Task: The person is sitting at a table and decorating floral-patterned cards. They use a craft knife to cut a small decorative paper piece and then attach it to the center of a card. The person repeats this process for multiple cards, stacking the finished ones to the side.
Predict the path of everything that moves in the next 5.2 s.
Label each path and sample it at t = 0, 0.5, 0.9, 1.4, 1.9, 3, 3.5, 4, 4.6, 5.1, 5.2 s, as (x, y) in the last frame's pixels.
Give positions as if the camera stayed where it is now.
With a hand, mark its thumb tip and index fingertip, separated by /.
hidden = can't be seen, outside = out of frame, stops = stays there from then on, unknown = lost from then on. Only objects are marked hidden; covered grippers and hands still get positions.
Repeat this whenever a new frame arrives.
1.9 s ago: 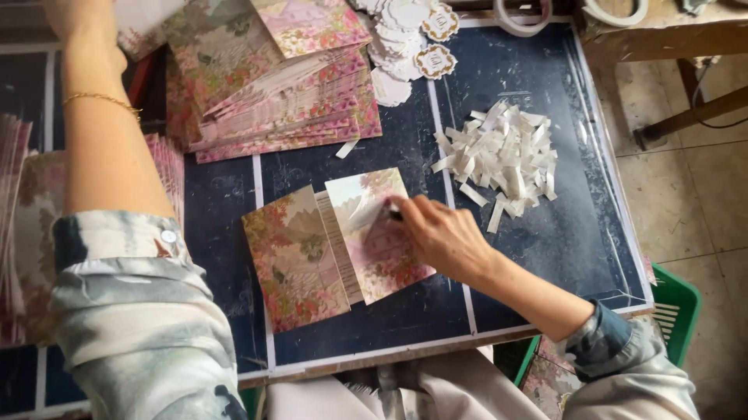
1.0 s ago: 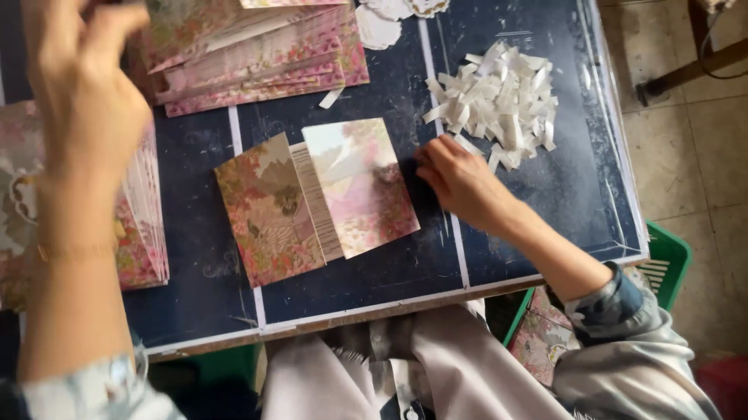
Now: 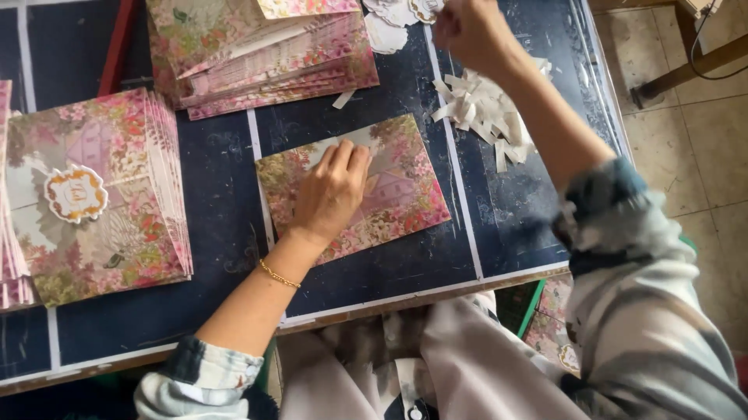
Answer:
craft knife: hidden (454, 24) (429, 58) (395, 103) (358, 153) (376, 134) (371, 137) (368, 140) (364, 161) (359, 173) (357, 195)
floral gatefold card: (251, 14) (251, 14) hidden hidden hidden hidden hidden hidden hidden (281, 46) (294, 64)
white and gold paper label: hidden (425, 27) (359, 127) (370, 130) (360, 133) (361, 175) stops
left hand: (367, 157)/(362, 154) (363, 145)/(357, 155) (353, 127)/(357, 127) (360, 140)/(352, 95) (346, 153)/(352, 111) (329, 166)/(323, 137) (340, 168)/(322, 138) (343, 171)/(323, 138) (333, 165)/(323, 142) (262, 55)/(266, 39) (273, 92)/(275, 62)
right hand: (434, 40)/(445, 36) (434, 43)/(450, 45) (386, 136)/(386, 108) (413, 117)/(385, 82) (369, 155)/(380, 142) (375, 164)/(402, 156) (373, 163)/(397, 159) (378, 159)/(389, 162) (366, 172)/(372, 163) (370, 185)/(372, 172) (376, 189)/(368, 175)

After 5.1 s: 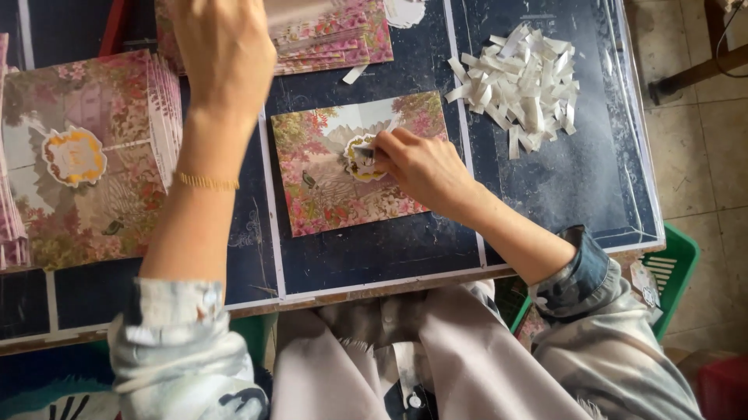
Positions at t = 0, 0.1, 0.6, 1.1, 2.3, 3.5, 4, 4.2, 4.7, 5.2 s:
craft knife: (367, 152) (364, 174) (431, 188) hidden hidden hidden (407, 8) (388, 46) (360, 92) (381, 97)
floral gatefold card: (292, 9) (307, 29) (354, 158) stops
white and gold paper label: hidden hidden hidden hidden hidden (418, 27) (384, 43) (367, 87) (354, 81) (360, 88)
left hand: (273, 17)/outside (283, 58)/(286, 25) (330, 215)/(342, 186) (387, 153)/(371, 157) (391, 141)/(376, 147) (391, 142)/(377, 151) (352, 100)/(341, 73) (355, 101)/(350, 98) (343, 95)/(348, 113) (348, 103)/(357, 124)
right hand: (378, 165)/(381, 152) (384, 169)/(376, 154) (421, 208)/(408, 197) (427, 11)/(436, 14) unknown

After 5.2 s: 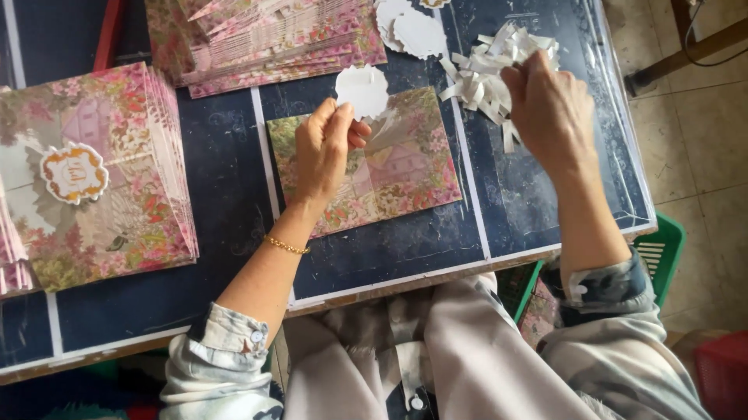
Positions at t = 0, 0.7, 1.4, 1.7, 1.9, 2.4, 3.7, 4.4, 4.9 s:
craft knife: (380, 99) (409, 104) (390, 142) (389, 138) (387, 138) (389, 136) (368, 189) (414, 161) (413, 117)
floral gatefold card: hidden hidden hidden hidden hidden hidden (299, 14) (362, 159) (365, 159)
white and gold paper label: (361, 91) (380, 133) (368, 159) (367, 160) (366, 160) (365, 159) (368, 163) hidden hidden
left hand: (350, 106)/(359, 127) (330, 113)/(347, 98) (333, 132)/(347, 95) (340, 146)/(362, 104) (347, 158)/(366, 104) (330, 156)/(365, 102) (267, 35)/(282, 13) (388, 224)/(367, 185) (400, 125)/(385, 124)
right hand: (506, 70)/(520, 81) (401, 129)/(427, 138) (382, 157)/(383, 144) (383, 157)/(386, 143) (383, 155)/(395, 148) (381, 152)/(390, 143) (375, 181)/(366, 152) (421, 163)/(424, 165) (421, 38)/(435, 12)

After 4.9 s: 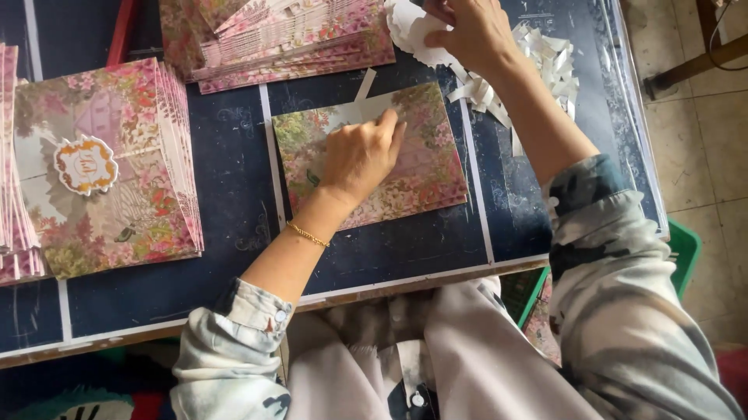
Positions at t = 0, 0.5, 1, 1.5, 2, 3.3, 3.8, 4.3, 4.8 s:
craft knife: (418, 116) (418, 62) (411, 60) (391, 125) (400, 128) (391, 127) (368, 161) (375, 201) (391, 215)
white and gold paper label: (430, 40) (383, 75) (393, 93) (393, 98) (373, 152) stops
left hand: (405, 125)/(390, 123) (379, 97)/(374, 109) (383, 110)/(375, 122) (375, 105)/(372, 130) (333, 78)/(352, 89) (338, 81)/(353, 85) unknown
right hand: (429, 37)/(444, 11) (398, 75)/(420, 80) (444, 76)/(420, 49) (402, 117)/(411, 102) (394, 145)/(414, 146) (389, 154)/(410, 146) (383, 165)/(377, 160) (386, 197)/(379, 182) (399, 203)/(389, 186)

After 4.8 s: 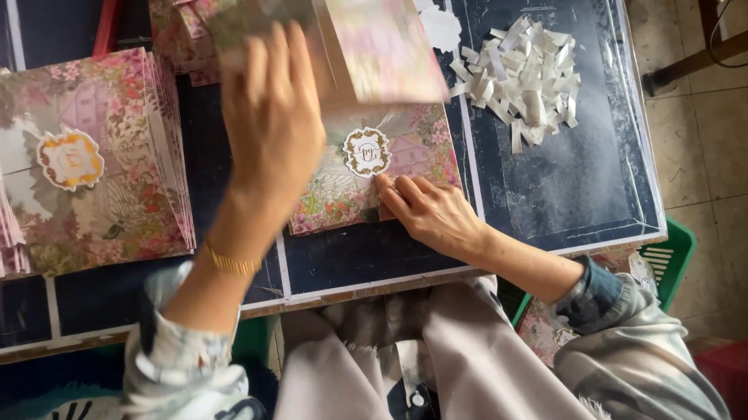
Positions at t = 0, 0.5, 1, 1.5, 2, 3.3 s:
craft knife: (386, 211) (414, 162) (405, 118) (396, 69) hidden (396, 133)
floral gatefold card: (333, 49) (362, 158) stops
white and gold paper label: (442, 29) (442, 29) (439, 30) (372, 71) (376, 79) (367, 159)
left hand: (299, 91)/(301, 43) (395, 233)/(375, 173) (394, 112)/(384, 114) (362, 84)/(366, 108) (369, 93)/(379, 117) (340, 77)/(361, 84)
right hand: (394, 199)/(384, 182) (415, 170)/(417, 165) (449, 36)/(464, 17) (402, 84)/(391, 53) (490, 65)/(507, 77) (392, 154)/(420, 149)

